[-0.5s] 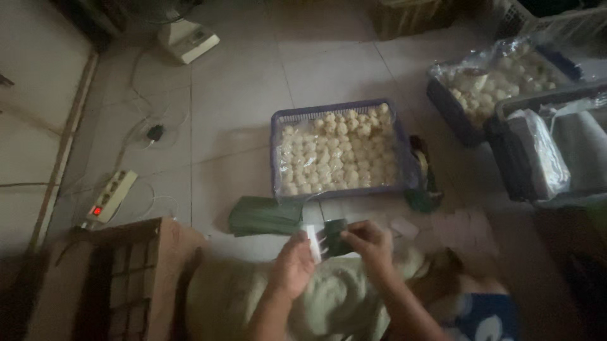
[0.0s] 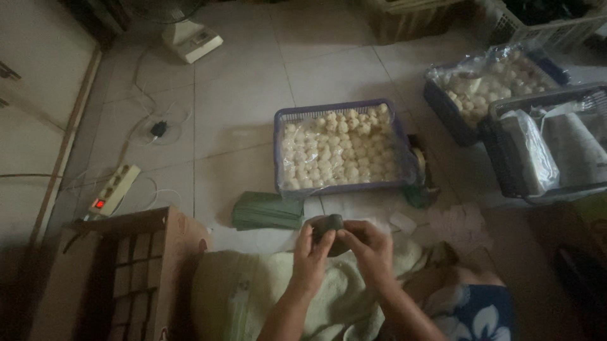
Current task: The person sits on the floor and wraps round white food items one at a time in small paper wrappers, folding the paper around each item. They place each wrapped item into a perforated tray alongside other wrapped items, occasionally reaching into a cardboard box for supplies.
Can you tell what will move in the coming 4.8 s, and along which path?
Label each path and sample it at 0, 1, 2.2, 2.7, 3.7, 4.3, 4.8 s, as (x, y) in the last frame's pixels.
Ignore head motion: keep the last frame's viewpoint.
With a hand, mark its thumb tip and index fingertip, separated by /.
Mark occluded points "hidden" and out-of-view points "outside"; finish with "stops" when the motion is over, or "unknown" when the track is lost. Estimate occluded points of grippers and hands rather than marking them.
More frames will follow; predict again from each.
green leaf-wrapped packet: (329, 234) (333, 253) (315, 251) (309, 251) (333, 243) (333, 242) (328, 239)
small white paper label: hidden hidden (347, 270) (320, 238) (331, 233) (331, 235) (326, 232)
left hand: (330, 233)/(328, 220) (330, 241)/(333, 238) (320, 245)/(314, 229) (318, 249)/(308, 227) (335, 240)/(326, 217) (333, 235)/(325, 214) (331, 233)/(322, 212)
right hand: (345, 233)/(344, 226) (394, 224)/(399, 211) (363, 263)/(358, 259) (333, 243)/(333, 237) (347, 249)/(347, 232) (352, 249)/(355, 235) (347, 245)/(350, 235)

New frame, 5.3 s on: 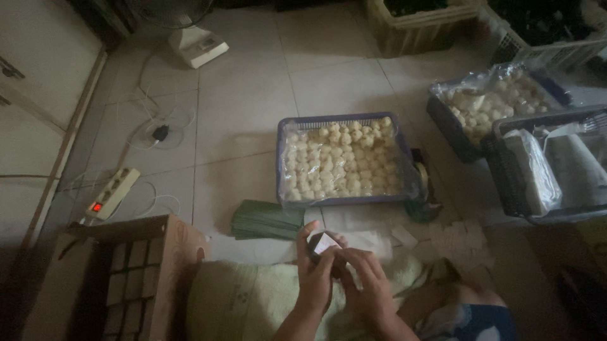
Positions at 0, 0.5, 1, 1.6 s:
green leaf-wrapped packet: (325, 250) (330, 251) (358, 272) (380, 254)
left hand: (332, 249)/(318, 223) (337, 256)/(324, 227) (350, 262)/(354, 257) (374, 256)/(372, 245)
right hand: (342, 269)/(344, 252) (342, 272)/(344, 246) (384, 246)/(383, 239) (423, 219)/(424, 195)

